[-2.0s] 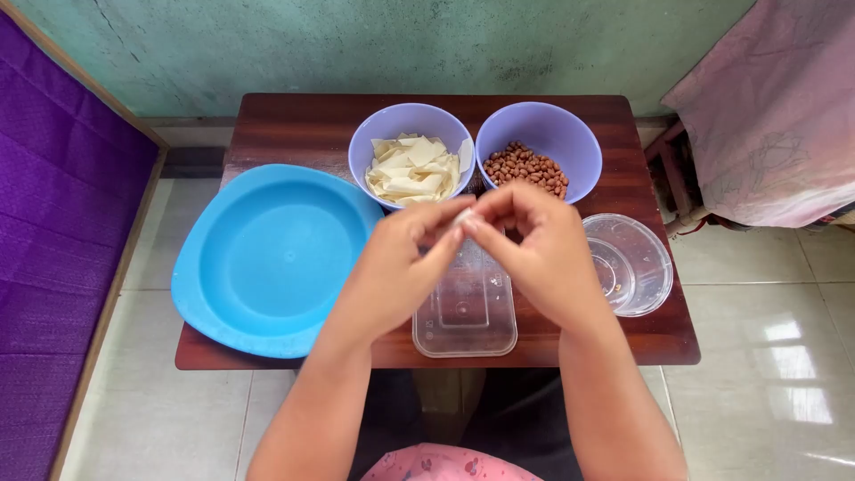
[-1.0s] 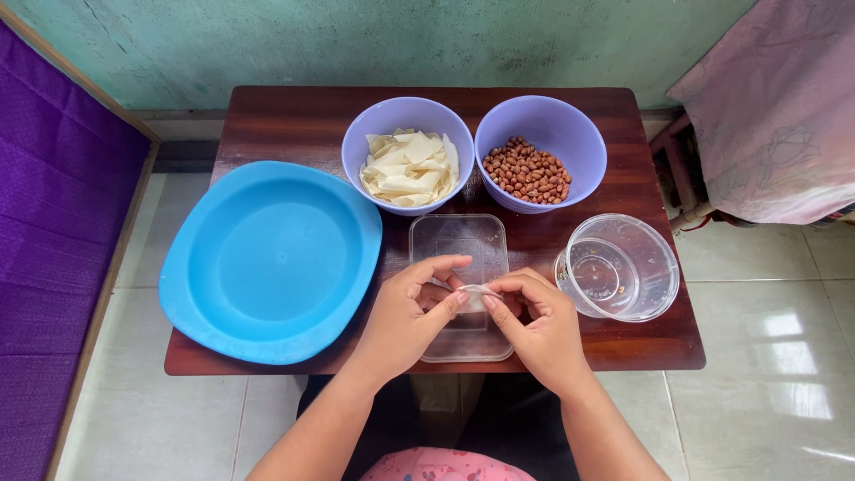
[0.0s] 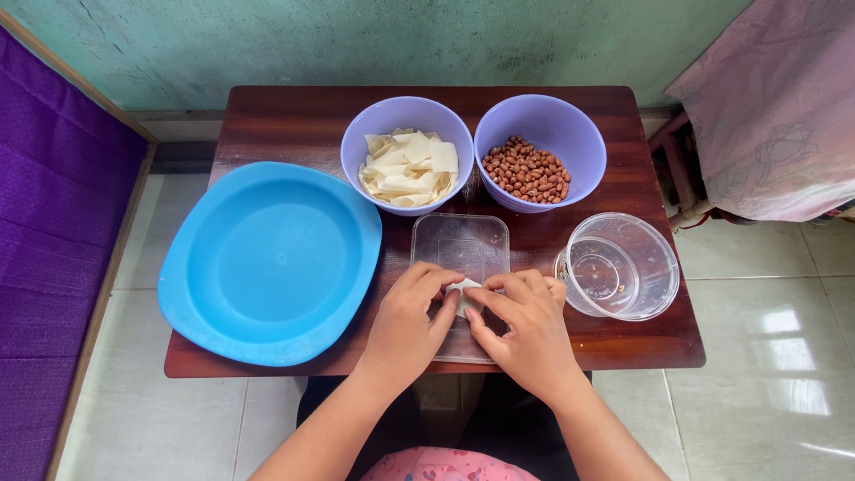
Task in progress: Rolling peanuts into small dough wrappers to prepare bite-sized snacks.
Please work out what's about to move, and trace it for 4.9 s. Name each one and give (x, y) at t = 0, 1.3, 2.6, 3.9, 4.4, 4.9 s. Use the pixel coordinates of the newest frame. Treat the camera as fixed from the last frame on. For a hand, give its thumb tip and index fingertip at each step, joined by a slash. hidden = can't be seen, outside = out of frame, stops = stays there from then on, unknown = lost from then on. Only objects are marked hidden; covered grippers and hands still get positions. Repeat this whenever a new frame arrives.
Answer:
small white dough wrapper: (465, 295) (464, 295) (484, 303) (473, 305) (473, 305) (460, 300)
left hand: (458, 293)/(466, 280) (454, 310)/(459, 290) (478, 307)/(487, 283) (495, 176)/(510, 175) (502, 283)/(510, 274) (452, 324)/(457, 310)
right hand: (470, 310)/(466, 297) (469, 314)/(469, 310) (491, 319)/(488, 298) (534, 172)/(544, 180) (526, 261)/(526, 245) (473, 315)/(464, 309)

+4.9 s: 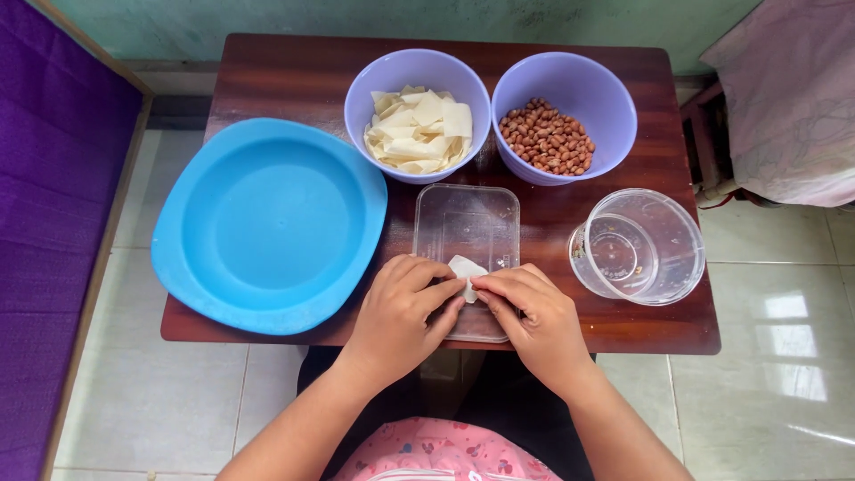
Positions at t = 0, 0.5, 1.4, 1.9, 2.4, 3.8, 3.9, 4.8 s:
left hand: (458, 299)/(464, 284) (459, 306)/(470, 259) (459, 297)/(461, 288) (461, 301)/(461, 288) (466, 303)/(462, 295) (464, 304)/(460, 299) (463, 305)/(460, 304) (463, 301)/(459, 293)

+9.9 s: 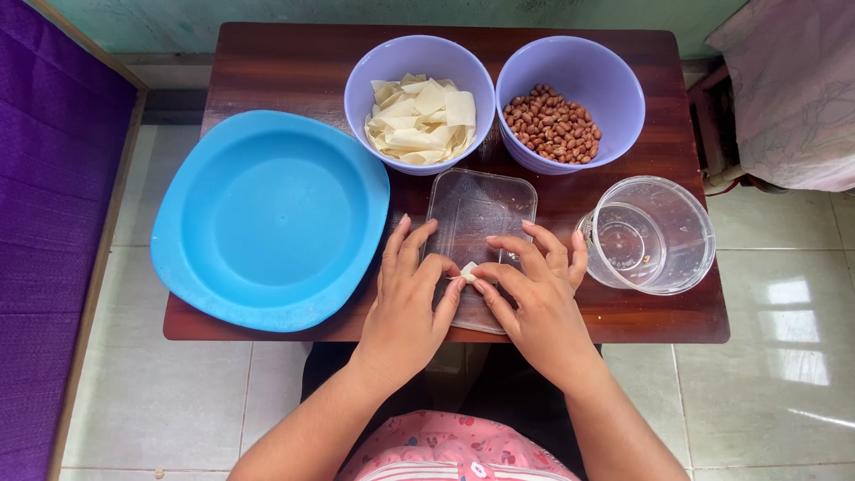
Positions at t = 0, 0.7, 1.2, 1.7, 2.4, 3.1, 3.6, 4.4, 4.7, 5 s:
left hand: (459, 283)/(453, 280) (463, 288)/(468, 280) (465, 287)/(466, 277) (463, 285)/(467, 276) (462, 285)/(468, 274) (459, 284)/(469, 270) (461, 284)/(467, 275) (462, 284)/(466, 274) stops
right hand: (478, 282)/(478, 274) (478, 281)/(477, 274) (477, 284)/(476, 273) (607, 265)/(616, 253) (550, 303)/(524, 273) (509, 282)/(472, 274) (506, 278)/(467, 270) (484, 293)/(477, 271) (478, 285)/(477, 280) (476, 285)/(472, 276)

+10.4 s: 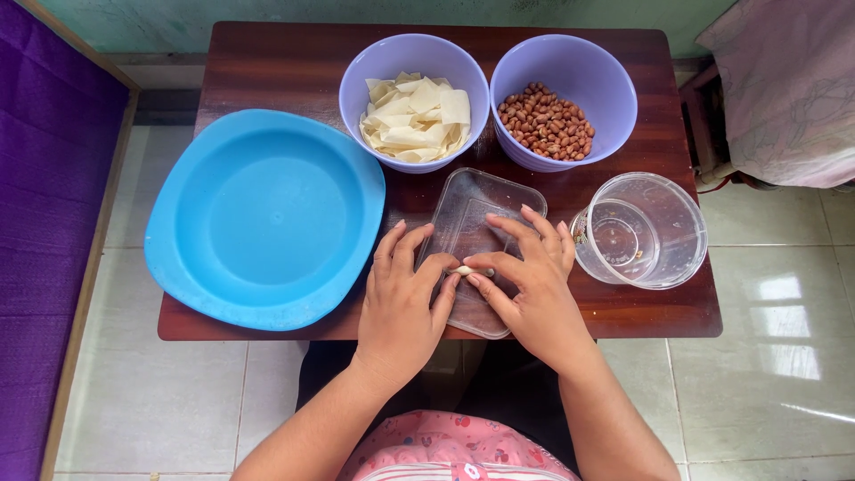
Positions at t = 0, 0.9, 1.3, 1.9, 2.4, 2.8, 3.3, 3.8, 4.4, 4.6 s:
small white dough wrapper: (465, 270) (476, 288) (466, 304) (423, 318) (311, 312) (284, 278) (295, 275) (293, 273) (302, 265) hidden
left hand: (452, 279)/(452, 269) (467, 294)/(471, 279) (479, 317)/(478, 291) (417, 329)/(424, 308) (309, 318)/(308, 304) (282, 284)/(279, 275) (287, 282)/(284, 279) (283, 282)/(282, 279) (301, 256)/(292, 238) (361, 205)/(360, 202)
right hand: (469, 278)/(467, 267) (471, 308)/(472, 274) (482, 311)/(481, 302) (433, 320)/(424, 311) (326, 312)/(316, 302) (303, 278)/(297, 274) (315, 274)/(310, 269) (316, 272)/(311, 266) (340, 243)/(326, 233) (438, 148)/(430, 138)

